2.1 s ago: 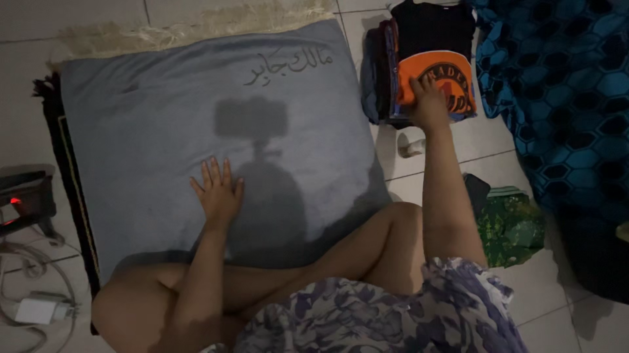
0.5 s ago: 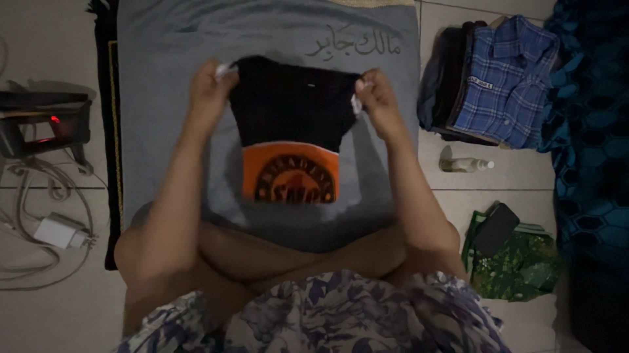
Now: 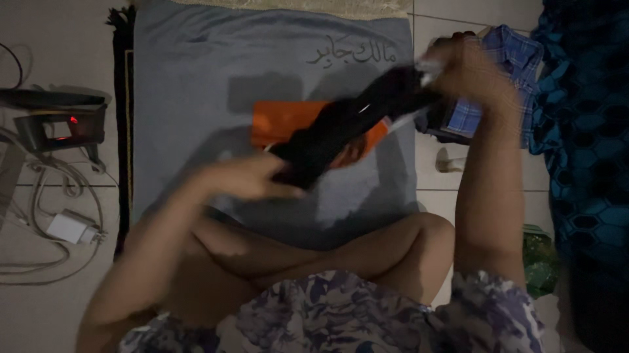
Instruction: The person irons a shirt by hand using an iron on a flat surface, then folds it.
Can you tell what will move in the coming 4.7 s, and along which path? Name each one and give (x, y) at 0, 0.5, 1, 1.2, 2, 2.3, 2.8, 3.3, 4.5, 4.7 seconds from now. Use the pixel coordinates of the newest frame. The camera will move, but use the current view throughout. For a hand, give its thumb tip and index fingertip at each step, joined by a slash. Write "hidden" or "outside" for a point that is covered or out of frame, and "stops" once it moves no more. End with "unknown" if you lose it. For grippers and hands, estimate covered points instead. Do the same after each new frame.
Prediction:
black and orange shirt: (329, 132) (271, 94) (277, 104) (276, 112) (246, 108) (272, 95) (285, 107) (280, 129) (276, 120) (273, 124)
left hand: (297, 197)/(283, 188) (227, 120)/(225, 119) (221, 139)/(230, 147) (210, 142)/(237, 141) (86, 105)/(113, 86) (104, 51)/(126, 54) (159, 148)/(138, 132) (165, 124)/(147, 104) (228, 84)/(210, 59) (210, 107)/(194, 85)
right hand: (421, 84)/(420, 68) (304, 37)/(303, 11) (272, 164)/(267, 131) (264, 161)/(258, 141) (445, 74)/(446, 71) (467, 47)/(466, 41) (446, 133)/(442, 125) (394, 128)/(397, 121) (343, 97)/(349, 74) (363, 122)/(370, 99)

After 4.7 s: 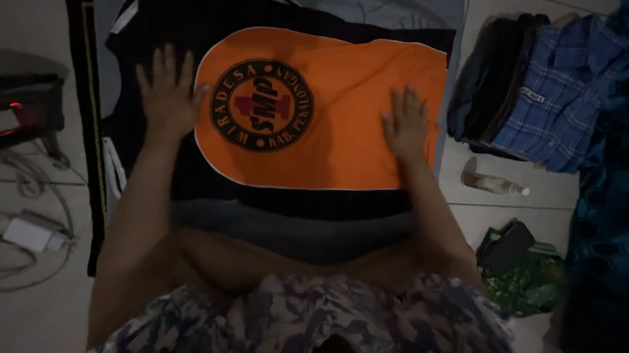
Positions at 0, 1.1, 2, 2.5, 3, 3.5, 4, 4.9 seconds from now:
black and orange shirt: (280, 110) (275, 94) (276, 87) (277, 85) (272, 111) stops
left hand: (208, 85)/(188, 53) (165, 95)/(135, 79) (152, 109)/(158, 114) (152, 115)/(131, 92) (132, 186)/(129, 184) (138, 189)/(130, 192) (155, 192)/(113, 171) (140, 190)/(133, 185)
right hand: (381, 115)/(393, 90) (412, 105)/(412, 97) (319, 209)/(309, 201) (407, 108)/(406, 93) (402, 191)/(396, 172) (436, 204)/(425, 189) (404, 191)/(410, 187) (418, 166)/(425, 172)

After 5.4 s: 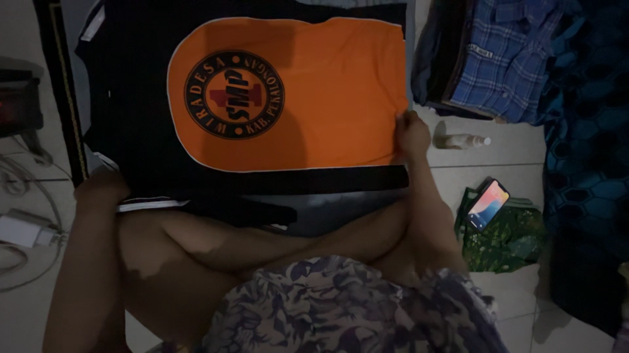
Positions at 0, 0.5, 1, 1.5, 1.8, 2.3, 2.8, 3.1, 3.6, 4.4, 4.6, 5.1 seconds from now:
black and orange shirt: (248, 98) (250, 96) (250, 101) (250, 80) (248, 76) (244, 89) (255, 100) (251, 101) (255, 106) (251, 103) (235, 103) (235, 103)
small clear spray bottle: (462, 141) (462, 141) (462, 141) (462, 141) (462, 141) (462, 141) (462, 141) (462, 141) (462, 141) (459, 132) (379, 142) (272, 143)
left hand: (124, 187)/(115, 182) (96, 122)/(82, 119) outside (139, 4)/outside (224, 45)/(204, 22) (138, 121)/(95, 106) (135, 183)/(125, 185) (122, 200)/(115, 201) (126, 203)/(113, 207) (177, 204)/(163, 197) (177, 204)/(175, 197) (217, 144)/(213, 120)
right hand: (399, 115)/(408, 120) (407, 48)/(413, 49) (395, 12)/(401, 4) outside (315, 38)/(319, 13) (341, 117)/(348, 92) (385, 202)/(370, 177) (401, 183)/(389, 171) (419, 195)/(410, 187) (450, 137)/(453, 127) (370, 148)/(378, 131) (254, 148)/(263, 108)

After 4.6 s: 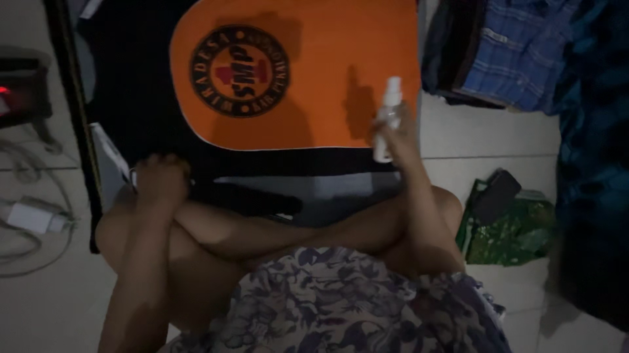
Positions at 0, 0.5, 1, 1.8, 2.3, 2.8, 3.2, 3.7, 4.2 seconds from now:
small clear spray bottle: (388, 120) (281, 117) (252, 92) (314, 38) (390, 96) (282, 138) (187, 31) (194, 123) (381, 67)
left hand: (184, 178)/(182, 171) (224, 118)/(221, 93) (214, 101)/(199, 73) (208, 91)/(186, 64) (216, 95)/(197, 68) (206, 83)/(191, 55) (132, 62)/(104, 30) (121, 57)/(96, 20) (209, 92)/(194, 62)
right hand: (379, 125)/(388, 108) (261, 121)/(272, 79) (246, 100)/(234, 58) (311, 43)/(302, 2) (383, 99)/(388, 65) (269, 133)/(265, 105) (178, 39)/outside (183, 126)/(172, 101) (378, 67)/(378, 33)

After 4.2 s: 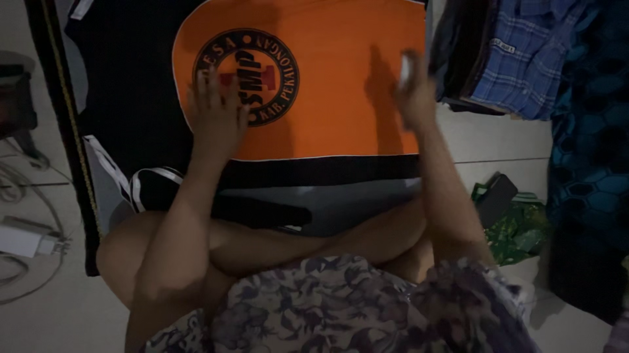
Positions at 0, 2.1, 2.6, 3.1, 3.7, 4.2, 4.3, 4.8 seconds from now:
black and orange shirt: (258, 82) (266, 63) (263, 60) (267, 94) stops
small clear spray bottle: (406, 83) outside outside (425, 114) (412, 126) (339, 97) (402, 102) (461, 138)
corded electric iron: (16, 100) (16, 100) (16, 100) (16, 100) (16, 100) (16, 100) (16, 100) (5, 123)
right hand: (405, 83)/(408, 52) outside outside (411, 101)/(433, 77) (406, 112)/(413, 93) (328, 98)/(336, 76) (387, 98)/(402, 82) (453, 132)/(492, 130)

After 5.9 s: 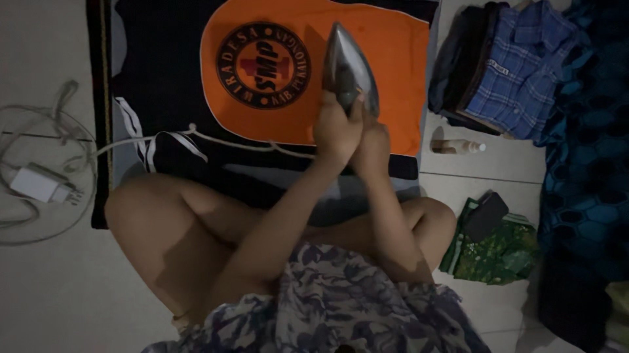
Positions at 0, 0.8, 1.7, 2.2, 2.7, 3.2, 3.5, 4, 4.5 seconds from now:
corded electric iron: (349, 76) (345, 98) (366, 124) (294, 109) (355, 105) (384, 113) (377, 102) (399, 100) (374, 58)
left hand: (360, 97)/(339, 101) (289, 160)/(285, 163) (175, 92)/(133, 68) (191, 88)/(161, 67) (230, 175)/(230, 175) (267, 82)/(259, 61) (279, 86)/(261, 55) (279, 80)/(264, 48) (277, 82)/(270, 55)
right hand: (346, 125)/(357, 105) (334, 80)/(353, 74) (350, 115)/(369, 112) (270, 99)/(284, 92) (346, 81)/(359, 86) (380, 90)/(391, 101) (374, 82)/(389, 90) (399, 78)/(409, 86) (376, 27)/(388, 40)

